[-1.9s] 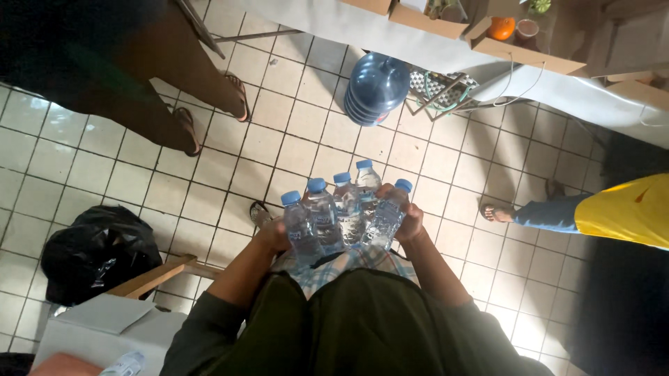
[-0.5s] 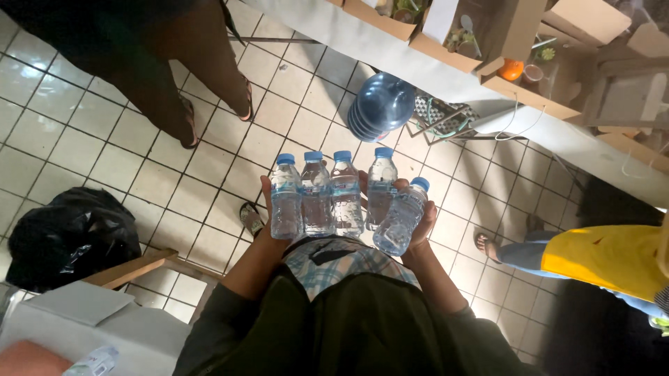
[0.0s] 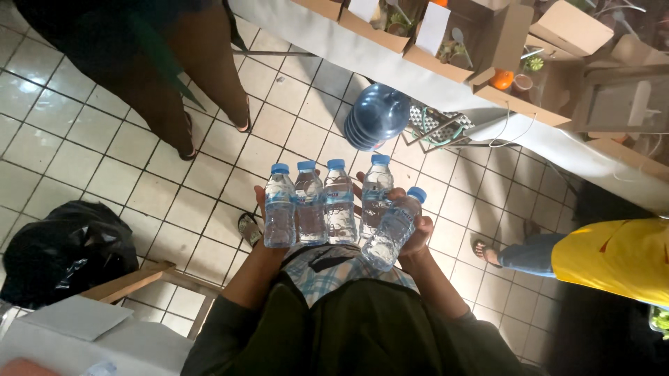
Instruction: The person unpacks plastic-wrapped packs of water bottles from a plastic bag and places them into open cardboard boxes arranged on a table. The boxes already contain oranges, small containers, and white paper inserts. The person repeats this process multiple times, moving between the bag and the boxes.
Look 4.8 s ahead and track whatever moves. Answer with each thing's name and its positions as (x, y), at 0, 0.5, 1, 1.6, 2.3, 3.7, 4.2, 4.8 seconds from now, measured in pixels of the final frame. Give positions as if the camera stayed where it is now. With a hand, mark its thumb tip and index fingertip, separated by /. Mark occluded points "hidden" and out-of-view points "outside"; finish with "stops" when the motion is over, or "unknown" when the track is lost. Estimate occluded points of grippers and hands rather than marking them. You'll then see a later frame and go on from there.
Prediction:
small blue-capped water bottle: (279, 206) (276, 208) (277, 199) (312, 89) (346, 27) (385, 110) (353, 153) (305, 268)
small blue-capped water bottle: (309, 203) (306, 207) (308, 198) (341, 98) (372, 41) (410, 113) (378, 151) (330, 262)
small blue-capped water bottle: (339, 202) (337, 208) (336, 196) (368, 106) (395, 54) (434, 114) (403, 150) (355, 257)
small blue-capped water bottle: (376, 194) (378, 198) (400, 145) (387, 50) (412, 60) (507, 89) (441, 132) (382, 252)
small blue-capped water bottle: (393, 230) (402, 227) (395, 169) (379, 79) (404, 83) (520, 114) (454, 161) (405, 278)
left hand: (254, 185)/(312, 173) (250, 186)/(304, 173) (251, 178)/(303, 164) (294, 59)/(339, 65) outside/(371, 10) (368, 84)/(405, 85) (334, 132)/(371, 125) (281, 248)/(320, 233)
right hand: (422, 219)/(390, 194) (440, 203)/(396, 202) (412, 159)/(399, 146) (368, 78)/(380, 60) (391, 89)/(400, 70) (546, 106)/(522, 89) (483, 144)/(446, 133) (423, 262)/(394, 250)

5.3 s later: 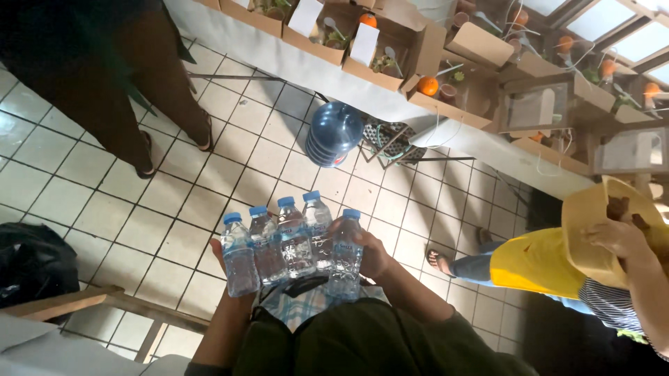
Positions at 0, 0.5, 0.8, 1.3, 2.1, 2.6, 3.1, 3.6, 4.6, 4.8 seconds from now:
small blue-capped water bottle: (239, 255) (265, 239) (275, 229) (272, 221) (287, 209) (284, 194) (296, 153) (261, 49) (261, 89) (271, 125)
small blue-capped water bottle: (268, 247) (292, 231) (303, 221) (299, 210) (314, 202) (309, 186) (320, 146) (288, 51) (287, 85) (296, 116)
small blue-capped water bottle: (295, 238) (319, 224) (328, 215) (323, 201) (339, 189) (334, 173) (341, 136) (312, 48) (308, 75) (316, 104)
small blue-capped water bottle: (319, 230) (345, 213) (355, 204) (351, 189) (366, 166) (375, 139) (397, 78) (342, 12) (335, 38) (341, 60)
small blue-capped water bottle: (346, 254) (371, 236) (377, 227) (376, 210) (395, 185) (389, 159) (404, 96) (345, 27) (356, 51) (362, 75)
left hand: (209, 239)/(261, 217) (235, 223)/(284, 200) (245, 212)/(294, 192) (243, 207)/(290, 184) (258, 194)/(311, 173) (256, 179)/(301, 160) (271, 136)/(303, 121) (240, 25)/(275, 26) (236, 72)/(267, 60) (244, 112)/(279, 94)
right hand: (357, 236)/(333, 229) (383, 218)/(357, 214) (392, 205)/(366, 201) (390, 188)/(361, 188) (409, 159)/(377, 162) (405, 136)/(384, 140) (419, 75)/(404, 78) (355, 7)/(343, 12) (367, 28)/(347, 37) (372, 50)/(349, 60)

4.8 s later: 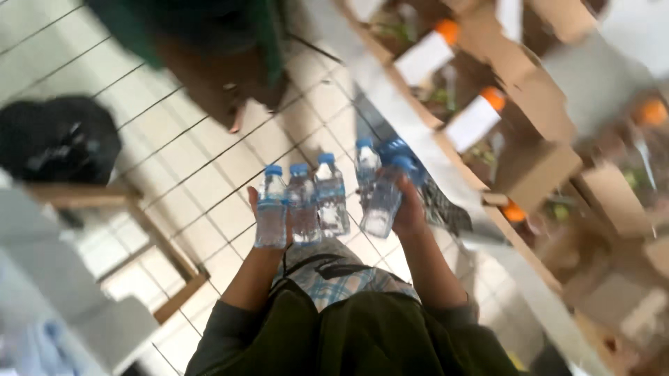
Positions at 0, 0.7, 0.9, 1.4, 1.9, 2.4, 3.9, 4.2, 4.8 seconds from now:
small blue-capped water bottle: (272, 208) (180, 115) (136, 37) outside outside outside outside outside outside
small blue-capped water bottle: (303, 204) (206, 101) (163, 14) outside outside outside outside outside outside
small blue-capped water bottle: (331, 195) (238, 88) outside outside outside outside outside outside outside
small blue-capped water bottle: (368, 172) (271, 57) outside outside outside outside outside outside outside
small blue-capped water bottle: (385, 198) (284, 79) outside outside outside outside outside outside outside
left hand: (248, 187)/(294, 174) (142, 93)/(202, 78) (96, 8)/outside outside outside outside outside outside outside
right hand: (407, 177)/(379, 171) (303, 55)/(285, 57) outside outside outside outside outside outside outside

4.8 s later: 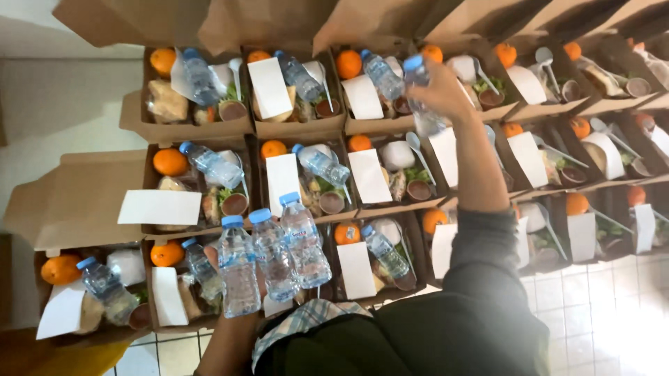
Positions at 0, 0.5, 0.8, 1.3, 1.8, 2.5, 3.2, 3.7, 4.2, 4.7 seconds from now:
small blue-capped water bottle: (238, 266) (255, 280) (258, 293) (351, 326) (487, 307) (474, 287) (486, 252) (512, 211) (494, 72) (531, 88)
small blue-capped water bottle: (273, 255) (286, 265) (286, 279) (365, 305) (481, 284) (511, 179) (467, 142) (478, 144) (478, 144) (515, 149)
small blue-capped water bottle: (304, 240) (319, 251) (318, 264) (449, 261) (477, 237) (488, 249) stops
small blue-capped water bottle: (425, 96) (395, 157) (399, 161) stops
left hand: (204, 249)/(244, 214) (219, 257)/(256, 224) (224, 266)/(264, 246) (321, 289)/(372, 268) (444, 278)/(479, 256) (446, 268)/(445, 243) (443, 234)/(451, 222) (461, 211)/(460, 192) (491, 238)/(477, 217) (496, 259)/(495, 257)
right hand: (405, 91)/(412, 72) (384, 146)/(400, 133) (350, 225)/(350, 204) (438, 285)/(459, 252) (471, 254)/(486, 227) (510, 205)/(523, 175) (477, 152)/(481, 127) (484, 234)/(488, 196) (484, 88)/(498, 59) (489, 168)/(497, 148)

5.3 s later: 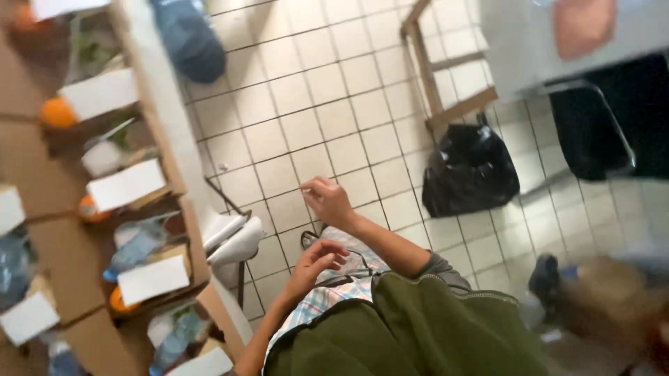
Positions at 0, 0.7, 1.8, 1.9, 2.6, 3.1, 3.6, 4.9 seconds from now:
left hand: (332, 256)/(339, 249) (549, 266)/(545, 271) (581, 321)/(566, 323) (566, 327)/(554, 328) (537, 316)/(528, 316) (585, 315)/(580, 314) (521, 254)/(513, 250) outside
right hand: (306, 192)/(302, 188) (543, 250)/(544, 242) (512, 322)/(511, 317) (500, 335)/(498, 332) (499, 338)/(503, 342) (541, 302)/(538, 297) (504, 256)/(501, 247) outside

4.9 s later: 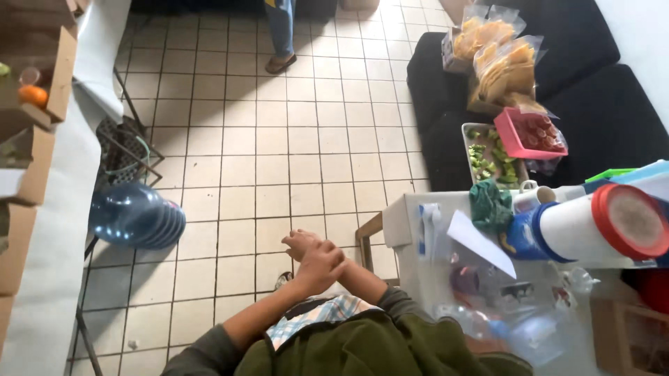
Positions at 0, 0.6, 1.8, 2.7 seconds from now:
left hand: (346, 267)/(342, 257) (363, 94)/(360, 100) outside outside
right hand: (288, 251)/(284, 241) (376, 108)/(375, 106) outside outside

